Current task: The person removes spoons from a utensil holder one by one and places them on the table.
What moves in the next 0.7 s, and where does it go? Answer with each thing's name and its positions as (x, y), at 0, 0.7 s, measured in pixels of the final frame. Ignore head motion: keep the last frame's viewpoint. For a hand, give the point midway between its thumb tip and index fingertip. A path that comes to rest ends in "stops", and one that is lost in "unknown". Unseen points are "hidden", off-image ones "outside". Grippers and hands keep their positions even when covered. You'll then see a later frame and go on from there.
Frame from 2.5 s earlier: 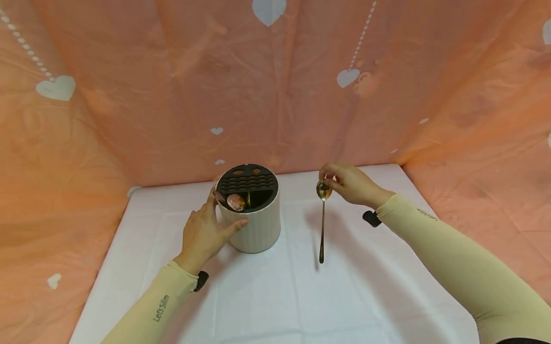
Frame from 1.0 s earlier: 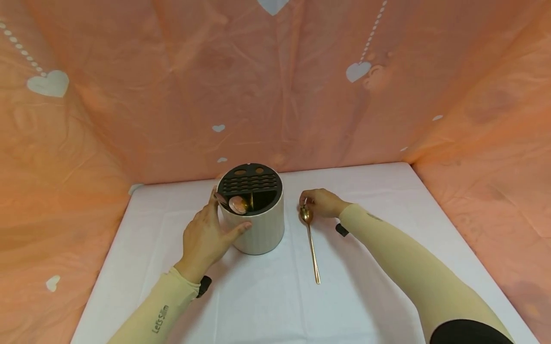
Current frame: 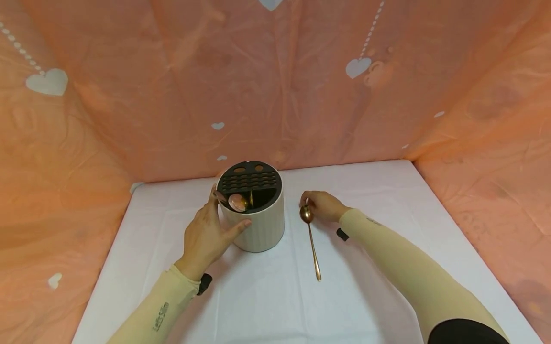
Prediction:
right hand: (302, 206) (307, 169)

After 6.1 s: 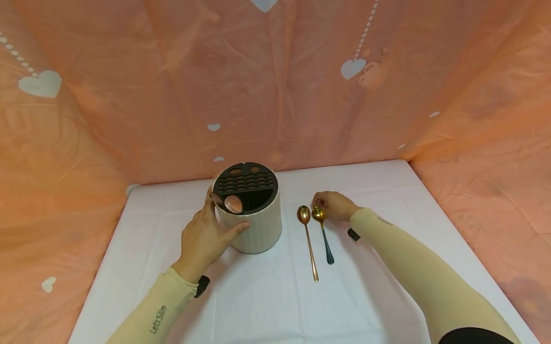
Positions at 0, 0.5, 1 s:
right hand: (313, 208) (313, 208) (323, 185)

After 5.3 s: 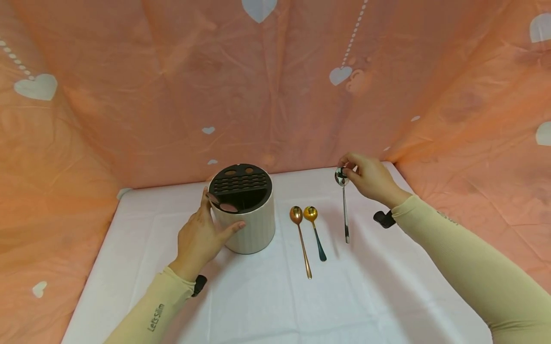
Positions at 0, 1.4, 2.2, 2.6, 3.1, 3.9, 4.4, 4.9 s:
slim silver spoon: (344, 204) (341, 226) (336, 228) (335, 227) (333, 229) stops
right hand: (338, 168) (330, 194) (326, 197) (323, 198) stops

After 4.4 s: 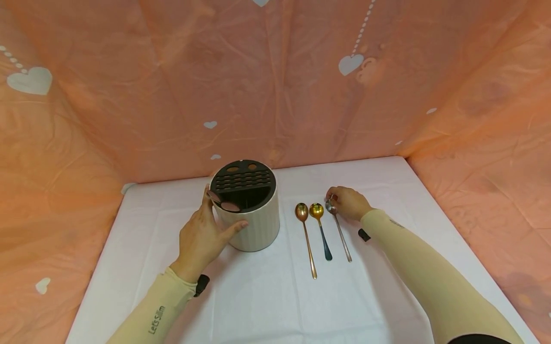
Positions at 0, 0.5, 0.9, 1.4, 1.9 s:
right hand: (326, 203) (327, 199) (337, 190) (326, 181) (294, 182)

